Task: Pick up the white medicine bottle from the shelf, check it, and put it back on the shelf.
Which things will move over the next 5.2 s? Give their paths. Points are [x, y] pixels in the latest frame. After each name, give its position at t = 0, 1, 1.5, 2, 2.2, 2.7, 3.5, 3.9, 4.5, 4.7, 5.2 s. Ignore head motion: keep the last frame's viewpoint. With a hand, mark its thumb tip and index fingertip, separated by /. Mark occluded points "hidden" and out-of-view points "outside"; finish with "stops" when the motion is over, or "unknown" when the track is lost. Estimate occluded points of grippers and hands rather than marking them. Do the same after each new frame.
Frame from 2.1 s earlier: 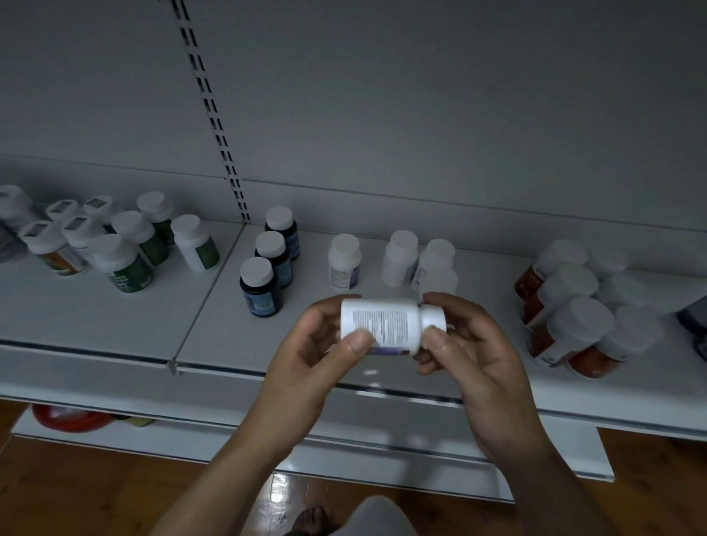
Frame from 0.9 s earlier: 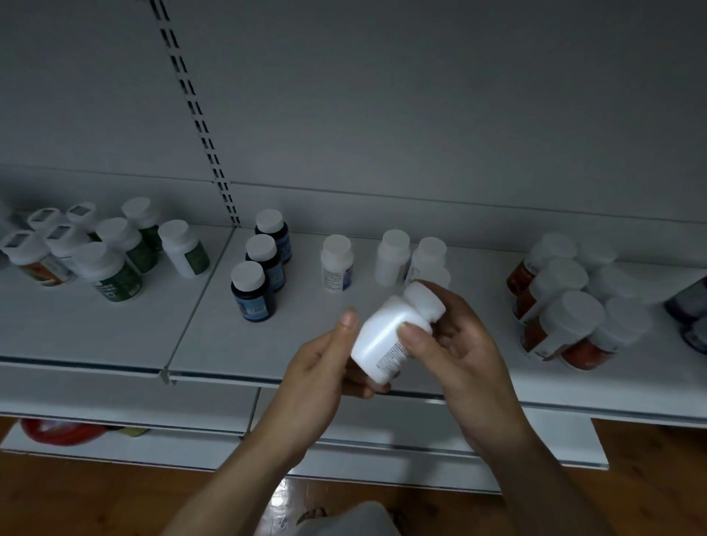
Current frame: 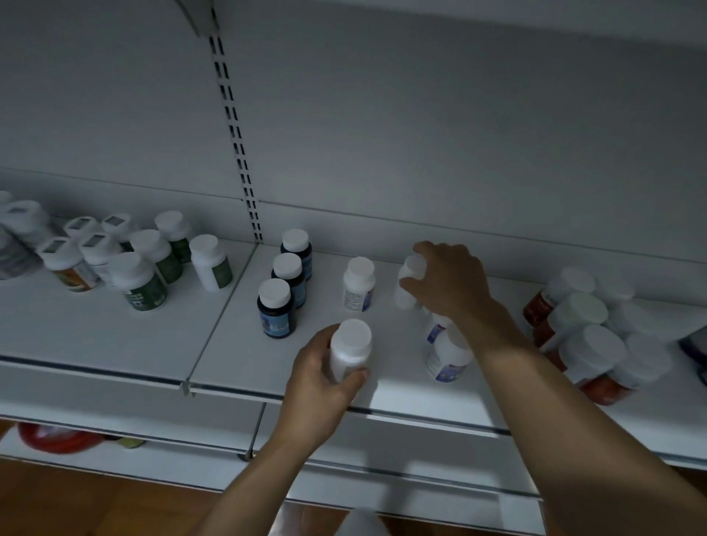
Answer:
white medicine bottle with blue label: [349, 350] [361, 289] stops
white medicine bottle with blue label: [410, 281] [384, 361] [356, 398] [429, 424] [472, 446] [513, 460] [501, 440] [526, 455] [517, 453] [520, 457] [520, 444]
left hand: [363, 374]/[352, 332] [375, 408]/[369, 333] [366, 425]/[359, 356] [427, 458]/[400, 363] [485, 490]/[464, 385] [521, 508]/[510, 412] [483, 467]/[469, 388] [499, 479]/[489, 395] [489, 458]/[468, 400] [491, 478]/[479, 409] [503, 475]/[488, 403]
right hand: [404, 275]/[417, 246] [379, 366]/[391, 316] [321, 424]/[355, 347] [455, 419]/[446, 372] [474, 404]/[422, 400] [506, 411]/[466, 418] [528, 443]/[499, 385] [548, 458]/[516, 401] [512, 471]/[517, 413] [520, 468]/[516, 404] [510, 463]/[516, 386]

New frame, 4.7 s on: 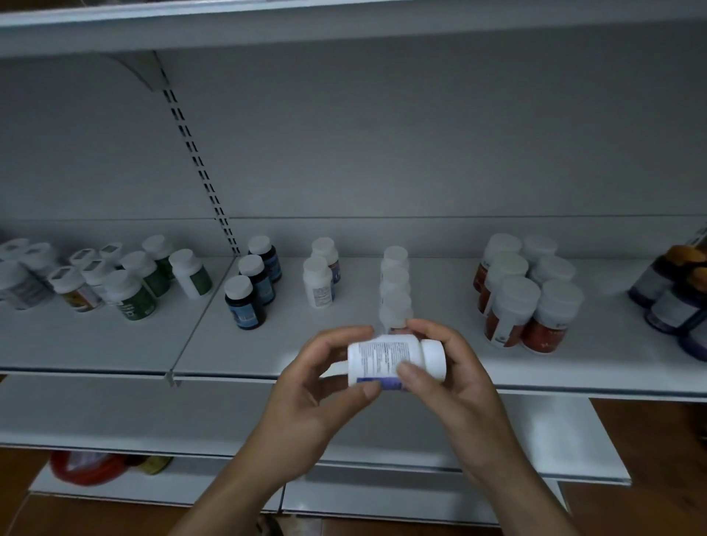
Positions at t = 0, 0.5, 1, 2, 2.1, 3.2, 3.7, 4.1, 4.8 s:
white medicine bottle with blue label: [394, 361] [390, 350] [336, 332] [309, 300] stops
white medicine bottle with blue label: [395, 309] [395, 309] [395, 309] [357, 338] [349, 338] [365, 314] [344, 304] [357, 310] [365, 316]
left hand: [380, 386]/[374, 337] [379, 375]/[376, 328] [354, 361]/[343, 318] [305, 343]/[292, 302] [318, 370]/[310, 317] [383, 345]/[366, 273] [353, 320]/[336, 264] [344, 319]/[342, 275] [343, 313]/[352, 283]
right hand: [397, 371]/[401, 328] [394, 372]/[403, 315] [373, 310]/[377, 296] [339, 354]/[364, 322] [330, 358]/[354, 320] [377, 304]/[335, 309] [368, 300]/[371, 294] [365, 326]/[368, 297] [373, 329]/[378, 297]

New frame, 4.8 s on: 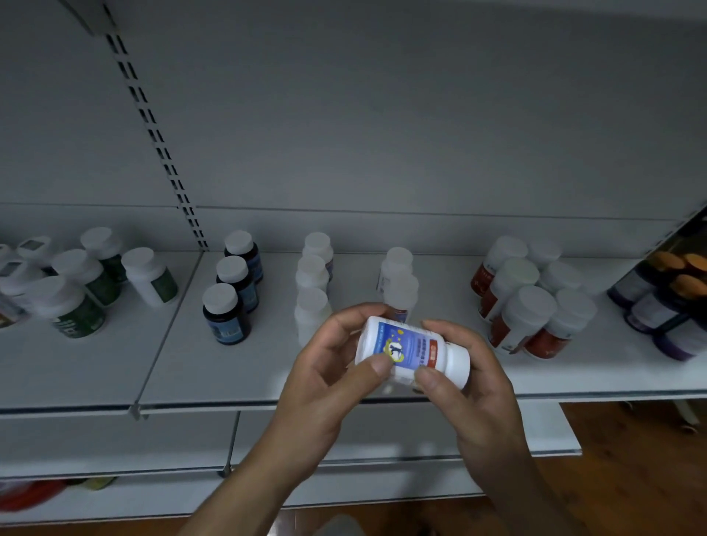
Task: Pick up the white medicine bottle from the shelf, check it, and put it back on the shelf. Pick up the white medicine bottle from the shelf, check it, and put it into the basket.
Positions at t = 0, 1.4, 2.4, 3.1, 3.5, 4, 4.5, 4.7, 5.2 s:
white medicine bottle with blue label: [410, 354] outside hidden hidden outside hidden hidden hidden hidden
left hand: [388, 354]/[388, 311] outside unknown
right hand: [425, 372]/[418, 327] outside unknown

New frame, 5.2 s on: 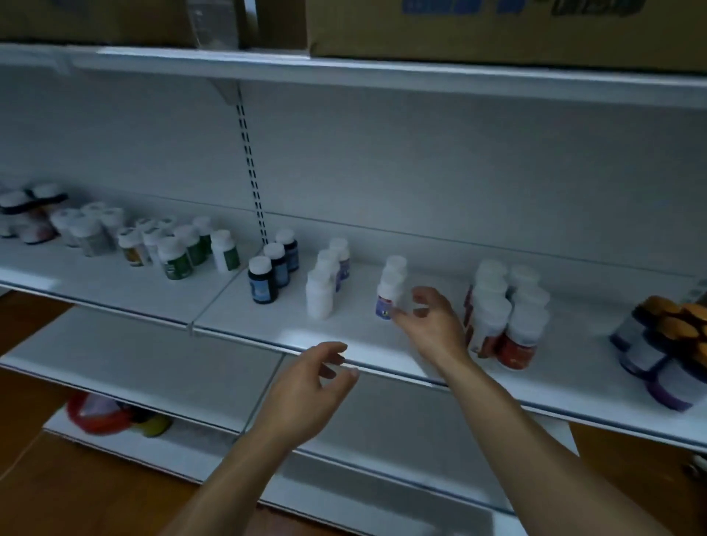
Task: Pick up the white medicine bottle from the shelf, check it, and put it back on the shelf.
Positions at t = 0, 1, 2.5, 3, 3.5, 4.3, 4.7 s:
white medicine bottle with blue label: [389, 295] [345, 321] [405, 341] [372, 322] [375, 328] [328, 321] [329, 316]
left hand: [355, 365]/[348, 342] [342, 334]/[348, 289] [392, 338]/[392, 275] [360, 325]/[363, 298] [353, 328]/[362, 303] [302, 317]/[313, 300] [304, 308]/[314, 297]
right hand: [390, 308]/[409, 294] [307, 317]/[333, 276] [411, 316]/[376, 311] [386, 308]/[381, 299] [382, 324]/[388, 309] [345, 316]/[350, 300] [338, 319]/[351, 296]

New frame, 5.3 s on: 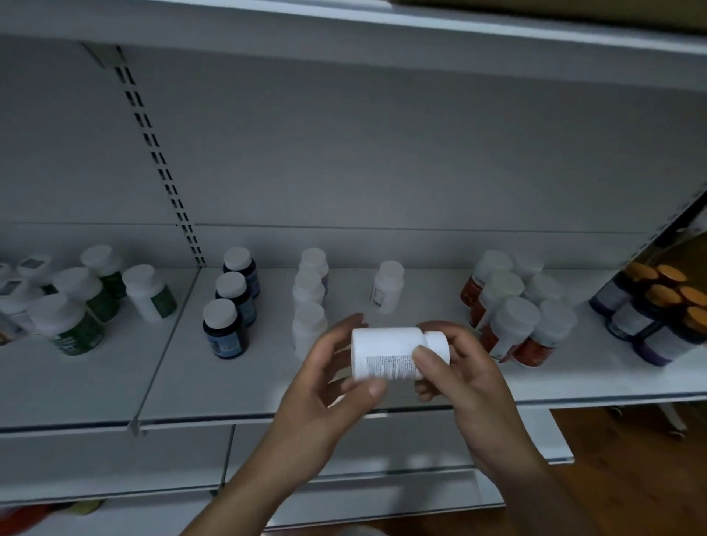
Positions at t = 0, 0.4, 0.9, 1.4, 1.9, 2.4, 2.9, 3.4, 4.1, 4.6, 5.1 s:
white medicine bottle with blue label: [399, 353] [406, 337] [402, 336] [369, 359] [384, 323] [380, 281] stops
white medicine bottle with blue label: [388, 286] [388, 286] [388, 286] [388, 286] [430, 304] [431, 356] [372, 380] [335, 417] [377, 432] [437, 404] [450, 397]
left hand: [381, 381]/[373, 329] [389, 359]/[377, 319] [398, 345]/[390, 318] [382, 389]/[365, 342] [399, 344]/[379, 311] [380, 331]/[361, 286] [394, 412]/[375, 349] [334, 460]/[306, 379] [395, 484]/[372, 393] [432, 437]/[420, 387] [445, 403]/[425, 371]
right hand: [414, 356]/[411, 333] [419, 338]/[412, 311] [409, 342]/[408, 305] [376, 297]/[413, 262] [412, 308]/[435, 279] [417, 365]/[439, 321] [351, 420]/[367, 344] [362, 421]/[350, 385] [414, 400]/[370, 401] [455, 446]/[454, 376] [463, 416]/[466, 374]

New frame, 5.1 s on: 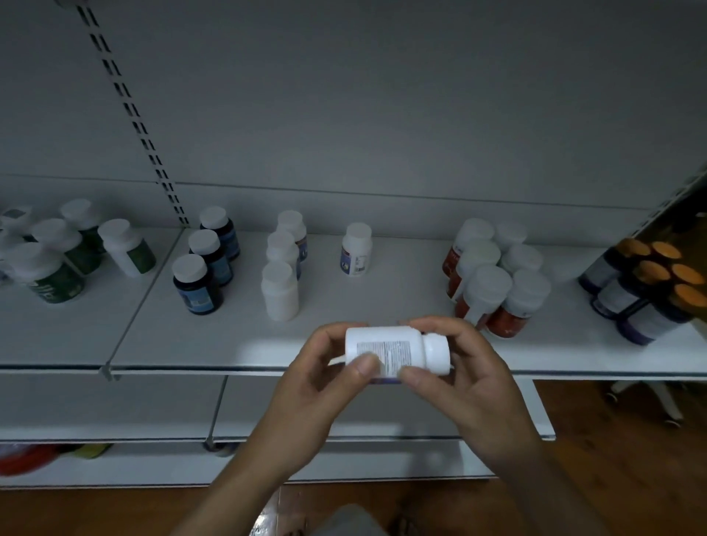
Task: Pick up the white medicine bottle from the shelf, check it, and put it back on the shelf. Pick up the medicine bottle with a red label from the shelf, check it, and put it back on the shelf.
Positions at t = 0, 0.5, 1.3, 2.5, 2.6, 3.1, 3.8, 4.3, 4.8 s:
white medicine bottle with blue label: [395, 354] [413, 337] [412, 326] [428, 314] [420, 312] [392, 327] [350, 245] [361, 243] [361, 243]
medicine bottle with red label: [482, 295] [482, 295] [482, 295] [482, 295] [482, 295] [482, 295] [463, 313] [423, 330] [426, 336]
left hand: [381, 355]/[373, 327] [392, 364]/[388, 310] [398, 349]/[387, 304] [388, 324]/[410, 337] [415, 343]/[400, 304] [401, 354]/[386, 315] [358, 258]/[351, 256] [419, 371]/[398, 305] [440, 365]/[432, 301]
right hand: [400, 370]/[408, 329] [420, 338]/[418, 313] [420, 329]/[418, 302] [424, 317]/[434, 291] [414, 322]/[428, 293] [463, 288]/[486, 261] [452, 309]/[466, 280] [411, 340]/[437, 282] [403, 362]/[432, 290]

